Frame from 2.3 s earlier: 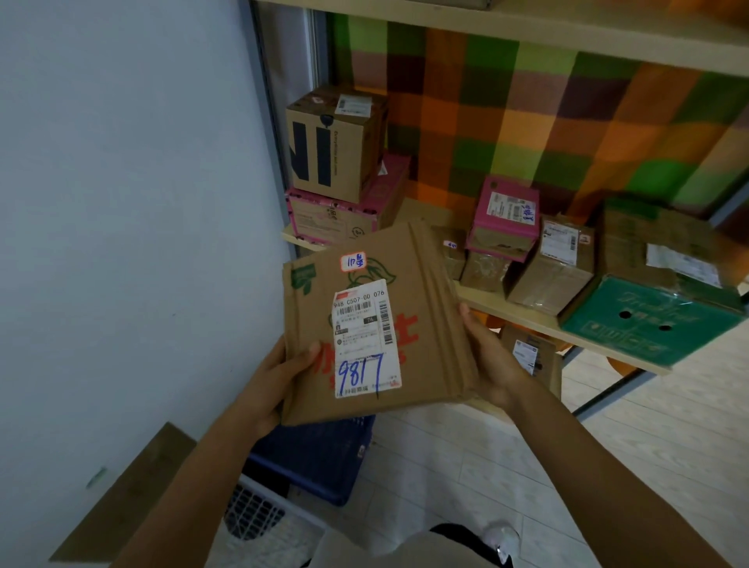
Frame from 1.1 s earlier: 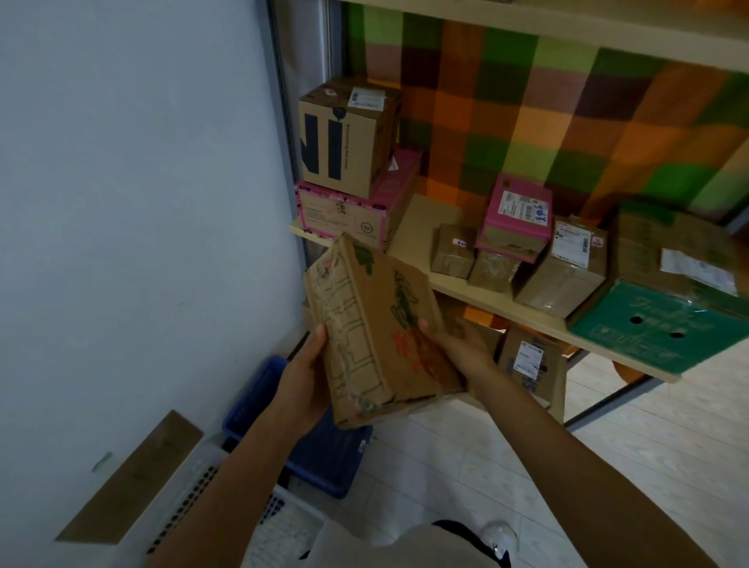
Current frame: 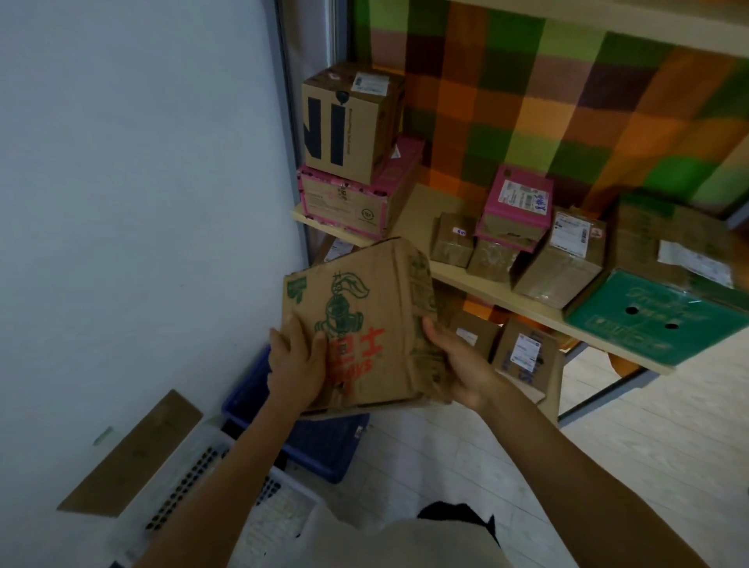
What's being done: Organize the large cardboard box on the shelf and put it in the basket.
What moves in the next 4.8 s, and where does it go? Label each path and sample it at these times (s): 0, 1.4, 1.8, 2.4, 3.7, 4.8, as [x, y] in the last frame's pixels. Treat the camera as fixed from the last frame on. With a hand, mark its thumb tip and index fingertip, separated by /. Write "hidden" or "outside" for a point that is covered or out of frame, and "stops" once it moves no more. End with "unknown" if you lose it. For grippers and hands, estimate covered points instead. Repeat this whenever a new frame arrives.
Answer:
cardboard box with red and green print, marked 9817: [363, 329] [390, 372] [353, 416] [274, 465] [201, 520] [123, 539]
left hand: [319, 329]/[287, 315] [334, 420]/[354, 402] [314, 470]/[299, 481] [214, 529]/[220, 526] [189, 543]/[190, 544] outside/[85, 561]
right hand: [421, 318]/[400, 325] [424, 338]/[409, 337] [393, 379]/[380, 370] [312, 415]/[303, 408] [226, 499]/[225, 489] [117, 453]/[159, 467]

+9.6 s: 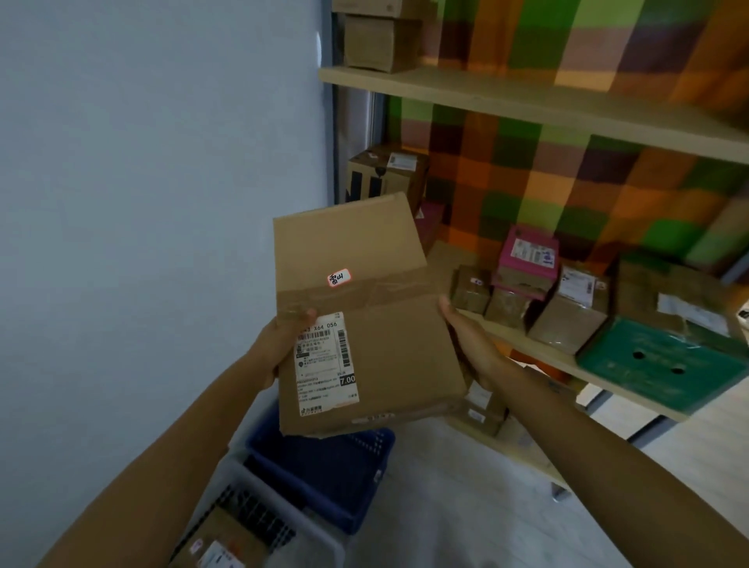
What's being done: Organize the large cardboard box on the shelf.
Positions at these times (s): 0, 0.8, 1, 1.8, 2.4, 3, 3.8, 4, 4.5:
large taped cardboard box labelled 0947: [365, 316] [402, 314] [403, 335] [363, 320] [375, 338] [346, 348] [378, 374] [366, 380] [361, 357]
left hand: [319, 314]/[321, 328] [323, 308]/[302, 307] [365, 286]/[370, 314] [296, 311]/[319, 327] [286, 300]/[293, 312] [303, 333]/[303, 342] [338, 331]/[336, 353] [334, 356]/[328, 368] [278, 351]/[304, 363]
right hand: [437, 291]/[419, 305] [445, 290]/[433, 301] [428, 302]/[428, 310] [452, 297]/[445, 311] [407, 318]/[414, 318] [434, 293]/[426, 311] [393, 339]/[413, 337] [387, 339]/[403, 335] [431, 322]/[422, 335]

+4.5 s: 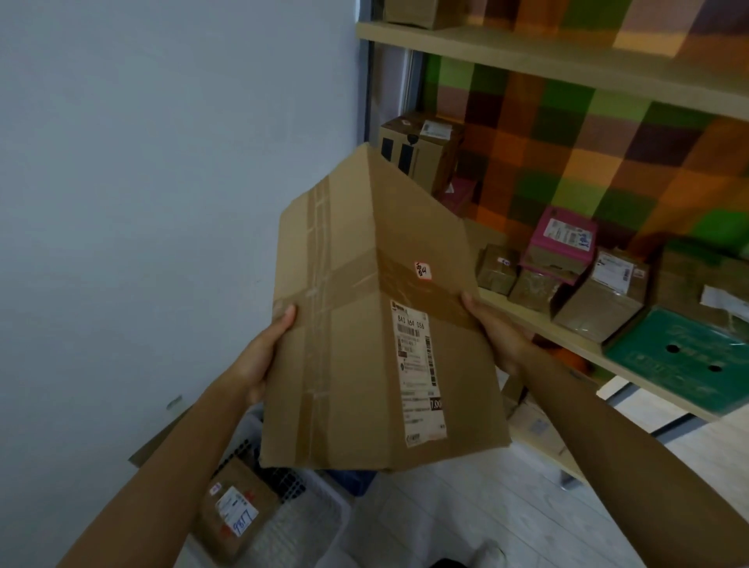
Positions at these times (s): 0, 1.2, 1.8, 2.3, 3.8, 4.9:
large taped cardboard box labelled 0947: [380, 322] [388, 328] [391, 357] [396, 363] [400, 384] [396, 373]
left hand: [299, 307]/[324, 323] [302, 316]/[312, 336] [370, 321]/[351, 316] [319, 306]/[345, 329] [346, 326]/[357, 352] [366, 367]/[355, 361]
right hand: [454, 291]/[443, 306] [465, 287]/[447, 308] [404, 317]/[424, 309] [488, 280]/[441, 303] [486, 294]/[440, 343] [415, 362]/[424, 353]

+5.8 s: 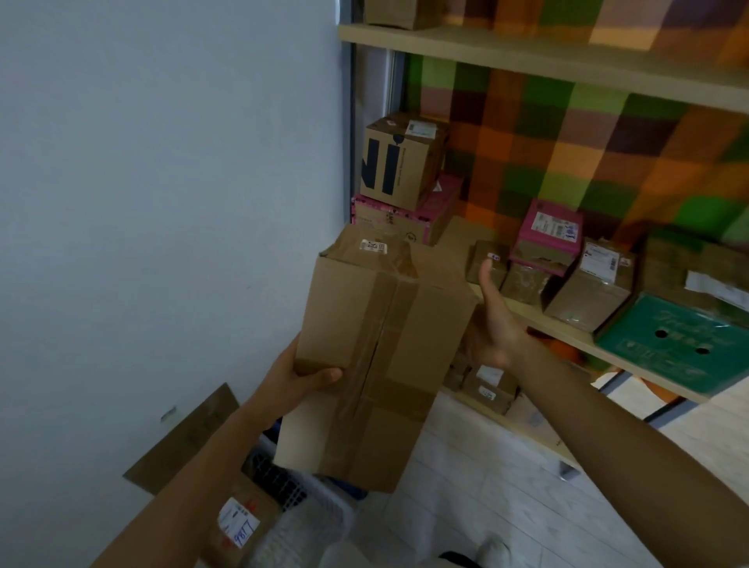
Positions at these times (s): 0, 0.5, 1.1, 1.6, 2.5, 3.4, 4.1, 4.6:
large taped cardboard box labelled 0947: [374, 357] [384, 359] [394, 358] [465, 443] [562, 449] [549, 409] [561, 426] [552, 480]
left hand: [348, 370]/[329, 336] [296, 305]/[336, 339] [370, 359]/[358, 340] [377, 347]/[408, 402] [547, 443]/[500, 433] [496, 375]/[487, 386] [450, 374]/[484, 397] [477, 410]/[491, 427]
right hand: [484, 262]/[429, 293] [412, 322]/[419, 313] [410, 347]/[432, 323] [505, 434]/[513, 392] [595, 459]/[588, 445] [638, 354]/[608, 375] [706, 386]/[613, 417] [639, 414]/[597, 423]

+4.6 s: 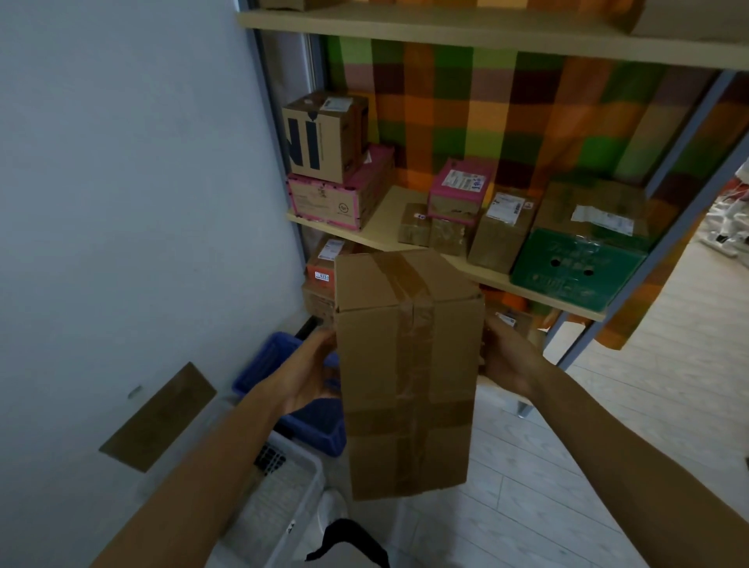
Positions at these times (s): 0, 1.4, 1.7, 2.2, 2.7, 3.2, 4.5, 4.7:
large taped cardboard box labelled 0947: [408, 370] [409, 377] [388, 340] [415, 338] [401, 331] [416, 350] [409, 330] [406, 315]
left hand: [342, 322]/[366, 339] [351, 310]/[370, 351] [366, 324]/[357, 349] [375, 337]/[374, 334] [300, 271]/[361, 296] [391, 352]/[374, 351] [369, 305]/[374, 346] [374, 317]/[369, 329]
right hand: [470, 308]/[449, 325] [456, 336]/[451, 346] [440, 386]/[439, 346] [439, 340]/[453, 324] [481, 312]/[450, 325] [469, 321]/[456, 325] [473, 377]/[449, 344] [465, 376]/[452, 334]

